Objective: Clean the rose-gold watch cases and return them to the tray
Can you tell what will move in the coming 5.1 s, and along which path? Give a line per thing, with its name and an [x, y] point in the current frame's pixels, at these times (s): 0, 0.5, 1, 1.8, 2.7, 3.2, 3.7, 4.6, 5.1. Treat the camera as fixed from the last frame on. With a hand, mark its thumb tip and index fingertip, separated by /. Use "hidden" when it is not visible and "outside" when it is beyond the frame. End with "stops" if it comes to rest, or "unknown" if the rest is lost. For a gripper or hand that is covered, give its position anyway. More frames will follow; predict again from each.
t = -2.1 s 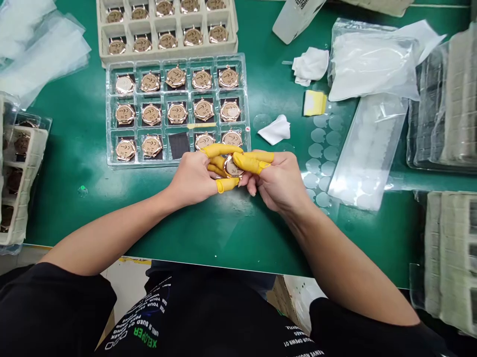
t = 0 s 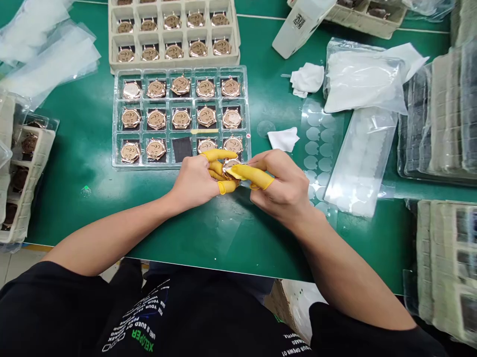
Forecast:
rose-gold watch case: [232, 168] [233, 168] [232, 168] [232, 171] [210, 140] [194, 144] [181, 147] stops
rose-gold watch case: [156, 149] [156, 149] [156, 149] [156, 149] [156, 149] [156, 149] [222, 158] [233, 166] [230, 169]
yellow and white scraper card: [240, 174] [253, 169] [242, 175] [237, 172] [319, 142] stops
small white wiping cloth: [283, 139] [283, 139] [283, 139] [283, 139] [283, 139] [283, 139] [281, 139] [277, 140] [234, 173]
clear plastic film strip: hidden [249, 191] hidden hidden [256, 187] hidden hidden [255, 173] hidden
left hand: [235, 188]/[237, 160] [236, 187]/[239, 157] [236, 186]/[237, 160] [234, 186]/[240, 161] [245, 195]/[244, 182] [230, 187]/[239, 170] unknown
right hand: [250, 177]/[237, 177] [262, 167]/[246, 169] [253, 168]/[237, 177] [251, 163]/[238, 175] [210, 139]/[207, 130] [169, 150]/[167, 150] [210, 144]/[209, 129] [277, 132]/[278, 135] [241, 165]/[245, 165]

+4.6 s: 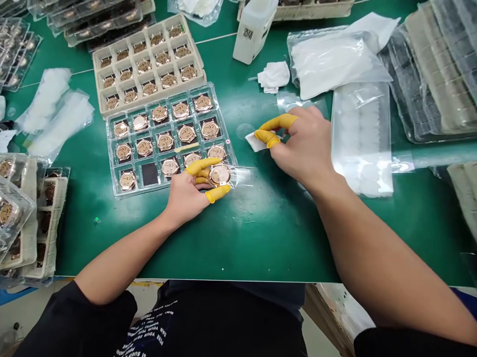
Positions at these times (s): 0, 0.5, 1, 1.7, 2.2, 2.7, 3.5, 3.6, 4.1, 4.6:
small white wiping cloth: [257, 141] [219, 182] [225, 188] [262, 151] [259, 148] stops
clear plastic film strip: [241, 178] hidden hidden [241, 176] [238, 172] [244, 184] hidden hidden hidden [241, 196]
left hand: [230, 191]/[220, 162] [230, 195]/[223, 166] [229, 197]/[225, 168] [228, 192]/[222, 166] [226, 194]/[222, 169] [229, 195]/[222, 165] [230, 197]/[228, 168] stops
right hand: [254, 134]/[257, 136] [223, 174]/[228, 172] [224, 176]/[221, 176] [251, 147]/[253, 142] [240, 172]/[239, 161] [253, 170]/[256, 169] [218, 179]/[225, 175] [218, 179]/[225, 174] [219, 179]/[224, 175] [259, 143]/[273, 133]

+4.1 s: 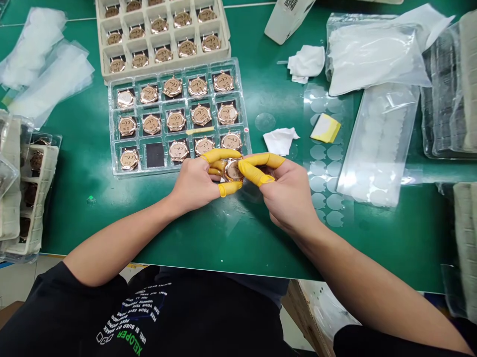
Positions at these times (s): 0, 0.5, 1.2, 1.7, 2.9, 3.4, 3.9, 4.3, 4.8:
rose-gold watch case: [233, 170] [236, 168] [236, 170] [237, 175] [152, 158] [153, 157] stops
rose-gold watch case: [130, 159] [130, 159] [130, 159] [130, 159] [130, 159] [160, 160] [212, 163] [234, 173] [230, 172]
small white wiping cloth: [280, 141] [280, 141] [280, 141] [280, 141] [280, 141] [280, 141] [280, 141] [280, 141] [230, 175]
clear plastic film strip: hidden [253, 189] [244, 204] hidden hidden hidden hidden [250, 199] [238, 201]
right hand: [234, 167]/[238, 165] [290, 131]/[305, 123] [242, 158]/[246, 173] [229, 192]/[239, 173] [147, 155]/[147, 152] [136, 160]/[133, 160] [194, 164]/[208, 135] [242, 157]/[250, 145] [244, 164]/[242, 162]

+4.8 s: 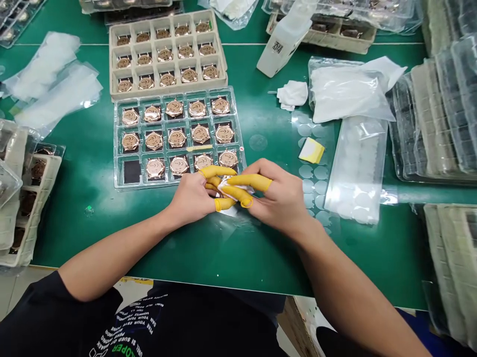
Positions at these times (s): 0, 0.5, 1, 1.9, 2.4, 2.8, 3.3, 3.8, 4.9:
rose-gold watch case: [227, 187] [227, 188] [239, 198] [231, 184] [230, 183] [229, 184] [232, 183] stops
small white wiping cloth: [227, 190] [227, 191] [265, 153] stops
clear plastic film strip: [235, 215] [233, 214] [242, 204] [258, 186] [256, 188] [255, 191] [254, 193] hidden hidden
left hand: [235, 204]/[237, 175] [235, 203]/[236, 175] [237, 207]/[248, 189] [238, 203]/[236, 172] [238, 203]/[237, 172] [238, 203]/[236, 173] [238, 202]/[237, 171] [238, 204]/[237, 173] [237, 205]/[239, 174]
right hand: [240, 181]/[238, 179] [235, 182]/[235, 181] [249, 189]/[246, 183] [276, 161]/[274, 162] [237, 184]/[237, 182] [235, 183]/[236, 181] [277, 160]/[274, 170] [226, 186]/[235, 186] [219, 195]/[232, 187]

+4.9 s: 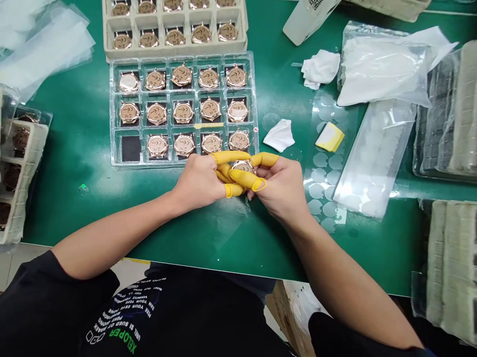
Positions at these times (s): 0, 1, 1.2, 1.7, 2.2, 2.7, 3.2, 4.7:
rose-gold watch case: [241, 170] [128, 147] stops
rose-gold watch case: [237, 110] [234, 113] [233, 114] [236, 140] [239, 173] [237, 168] [238, 165] [241, 170]
small white wiping cloth: [279, 136] [279, 136] [279, 136] [279, 136] [279, 136] [243, 171] [249, 174] [288, 141]
left hand: [244, 191]/[248, 158] [237, 188]/[247, 177] [238, 189]/[253, 173] [248, 190]/[250, 165] [249, 192]/[246, 161] [240, 187]/[244, 157] [241, 186]/[242, 155] [242, 187]/[245, 159]
right hand: [227, 178]/[240, 171] [178, 105]/[185, 110] [236, 117]/[241, 120] unknown

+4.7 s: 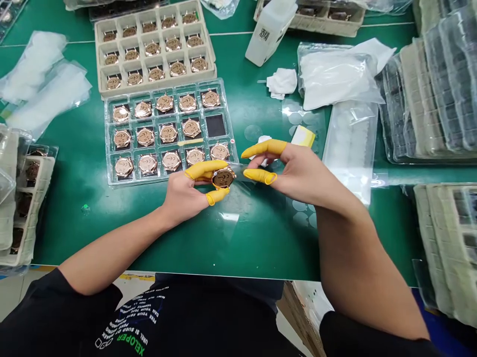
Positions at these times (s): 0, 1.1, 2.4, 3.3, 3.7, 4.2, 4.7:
yellow and white scraper card: [303, 137] [303, 137] [303, 137] [303, 137] [303, 137] [303, 137] [300, 122]
right hand: [245, 173]/[243, 160] [223, 173]/[225, 169] [224, 170]/[227, 168] [225, 173]/[226, 170] [224, 175]/[225, 171] [278, 147]/[303, 145] [281, 139]/[291, 141]

